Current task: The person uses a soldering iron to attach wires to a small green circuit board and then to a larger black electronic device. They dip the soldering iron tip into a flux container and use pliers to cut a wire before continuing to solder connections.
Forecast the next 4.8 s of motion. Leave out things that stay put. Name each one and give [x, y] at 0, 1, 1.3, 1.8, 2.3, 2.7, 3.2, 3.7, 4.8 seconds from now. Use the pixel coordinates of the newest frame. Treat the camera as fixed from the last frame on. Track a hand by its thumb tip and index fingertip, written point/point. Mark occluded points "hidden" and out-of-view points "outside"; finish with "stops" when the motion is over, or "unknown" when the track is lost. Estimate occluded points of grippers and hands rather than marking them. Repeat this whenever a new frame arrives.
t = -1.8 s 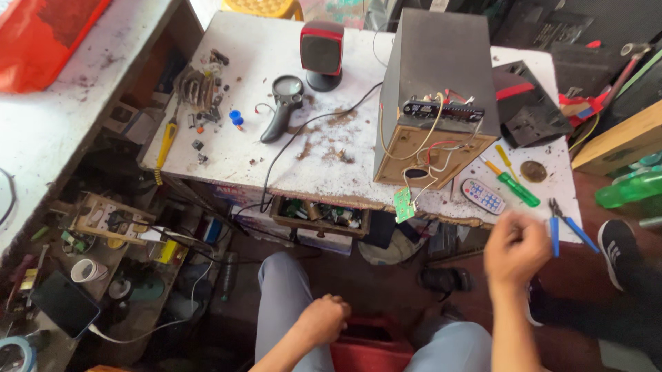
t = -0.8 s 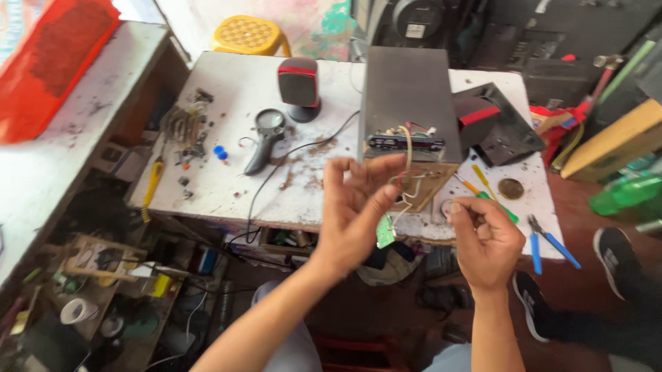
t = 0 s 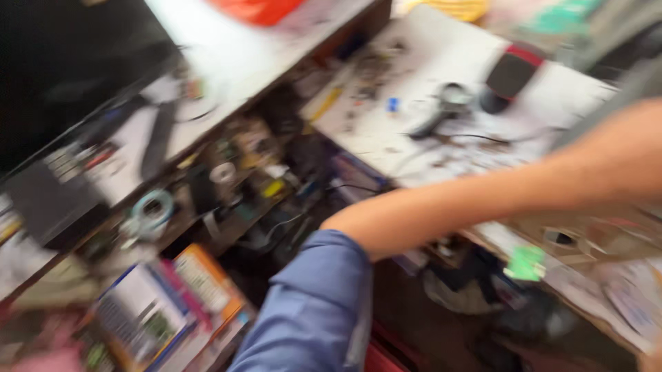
left hand: outside outside outside outside [649, 156]/outside outside outside outside outside
right hand: [601, 246]/[605, 246] outside outside outside outside outside outside outside outside

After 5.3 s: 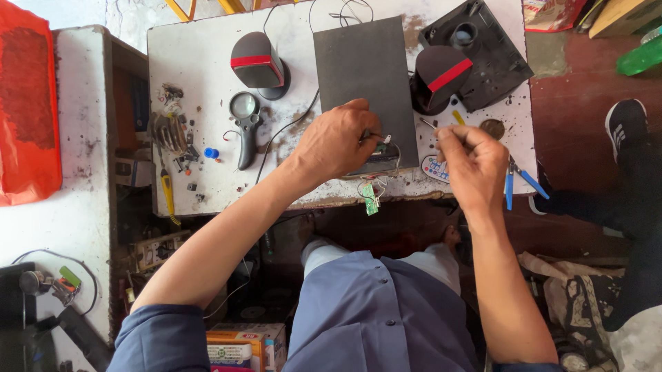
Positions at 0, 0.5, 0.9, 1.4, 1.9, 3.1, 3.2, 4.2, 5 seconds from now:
left hand: [373, 140]/[373, 138] [371, 139]/[371, 137] [378, 141]/[378, 141] [371, 139]/[383, 138] [377, 137]/[380, 125] [366, 137]/[385, 120] [368, 139]/[387, 115] [362, 144]/[368, 142] [377, 145]/[379, 138]
right hand: [441, 132]/[437, 131] [434, 148]/[431, 147] [426, 149]/[424, 149] [400, 161]/[406, 149] [407, 157]/[408, 148] [393, 164]/[401, 152] [395, 166]/[403, 152] [402, 172]/[406, 159] [410, 182]/[424, 171]

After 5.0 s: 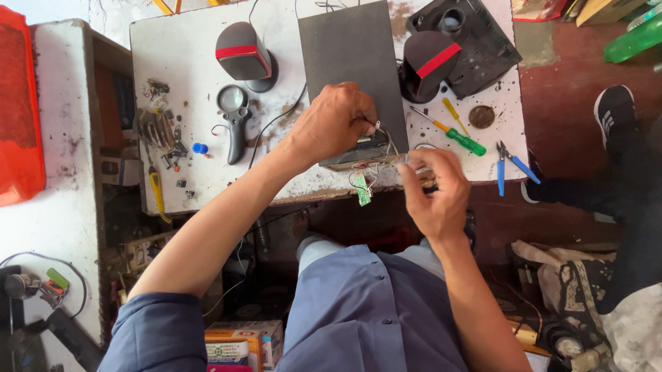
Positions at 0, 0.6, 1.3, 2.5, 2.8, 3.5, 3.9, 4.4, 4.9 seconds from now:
small metal potentiometer: hidden hidden hidden [300, 191] [300, 191] [318, 200] [327, 205] [328, 231] [287, 240]
cream-colored wire: [391, 143] [393, 142] [396, 143] [396, 176] [397, 165] [397, 165] [397, 165] [397, 165] hidden
left hand: [369, 129]/[370, 122] [373, 122]/[370, 106] [362, 119]/[363, 113] [352, 216]/[353, 214] [335, 220]/[334, 217] [305, 157]/[298, 153] [336, 195]/[332, 183] [341, 214]/[338, 201] [301, 227]/[295, 215]
right hand: [402, 166]/[416, 154] [402, 152]/[407, 148] [450, 189]/[456, 191] [410, 202]/[407, 199] [435, 198]/[426, 198] [388, 224]/[387, 220] [368, 226]/[368, 220] [345, 226]/[345, 221] [307, 229]/[305, 226]

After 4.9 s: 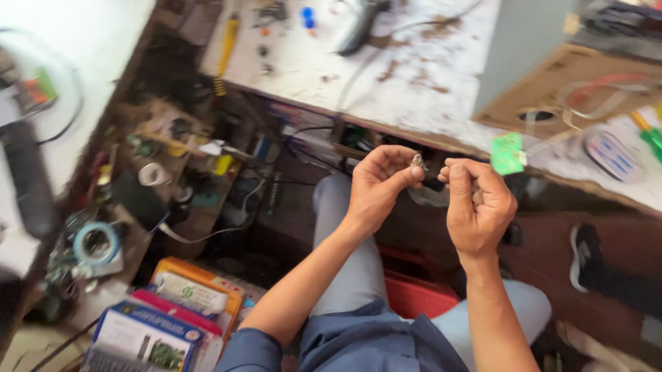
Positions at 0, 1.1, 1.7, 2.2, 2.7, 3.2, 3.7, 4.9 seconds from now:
yellow soldering iron: [232, 29] [351, 124] [461, 166] [495, 198] [477, 185] [479, 185] [478, 187] [464, 178]
small metal potentiometer: [418, 162] [281, 205] [366, 183] [431, 117] [429, 118] [430, 119] [432, 120] [401, 127]
left hand: [413, 168]/[411, 152] [283, 207]/[280, 196] [362, 188]/[360, 172] [422, 118]/[428, 110] [420, 119]/[428, 112] [421, 118]/[430, 112] [421, 118]/[431, 112] [394, 130]/[399, 122]
right hand: [452, 161]/[449, 157] [371, 126]/[373, 128] [481, 179]/[471, 163] [504, 205]/[507, 192] [481, 193]/[488, 179] [485, 192]/[490, 180] [484, 194]/[491, 181] [486, 181]/[470, 179]

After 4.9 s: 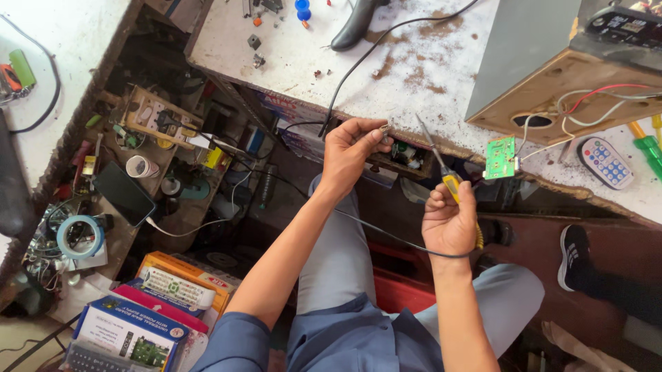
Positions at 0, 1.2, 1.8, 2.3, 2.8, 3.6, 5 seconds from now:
yellow soldering iron: [450, 182] [443, 202] [437, 204] [446, 205] stops
left hand: [379, 132]/[385, 123] [384, 133]/[393, 125] [386, 136]/[392, 127] [388, 137]/[391, 122] [389, 140]/[390, 120] [384, 139]/[393, 125] [384, 138]/[388, 129]
right hand: [471, 186]/[455, 184] [449, 211]/[452, 198] [440, 212]/[445, 200] [453, 214]/[456, 199] [458, 214]/[460, 201] [449, 214]/[452, 204] [452, 217]/[456, 205]

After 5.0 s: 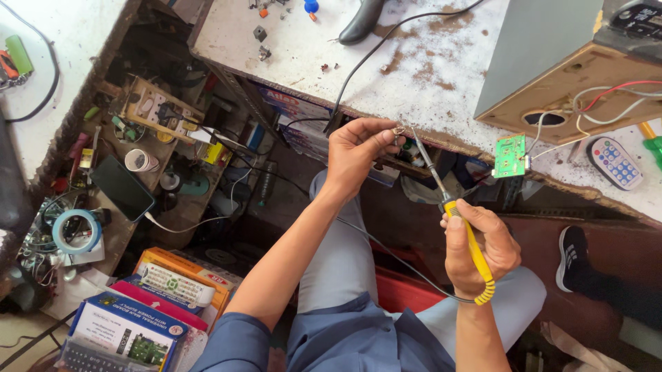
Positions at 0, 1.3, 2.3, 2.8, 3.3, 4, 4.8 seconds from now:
yellow soldering iron: [451, 208] [463, 206] [466, 208] [463, 209] [464, 208] [468, 207] [632, 276]
small metal potentiometer: [399, 132] [400, 138] [405, 135] [408, 137] [407, 138] [408, 137] [494, 194]
left hand: [388, 134]/[392, 125] [389, 133]/[396, 129] [396, 136]/[399, 129] [399, 138]/[402, 130] [398, 138]/[403, 130] [400, 136]/[405, 129] [478, 198]/[491, 183]
right hand: [457, 216]/[462, 203] [485, 212]/[474, 203] [488, 209]/[468, 211] [483, 207]/[467, 217] [483, 207]/[469, 217] [487, 207]/[473, 216] outside/[661, 287]

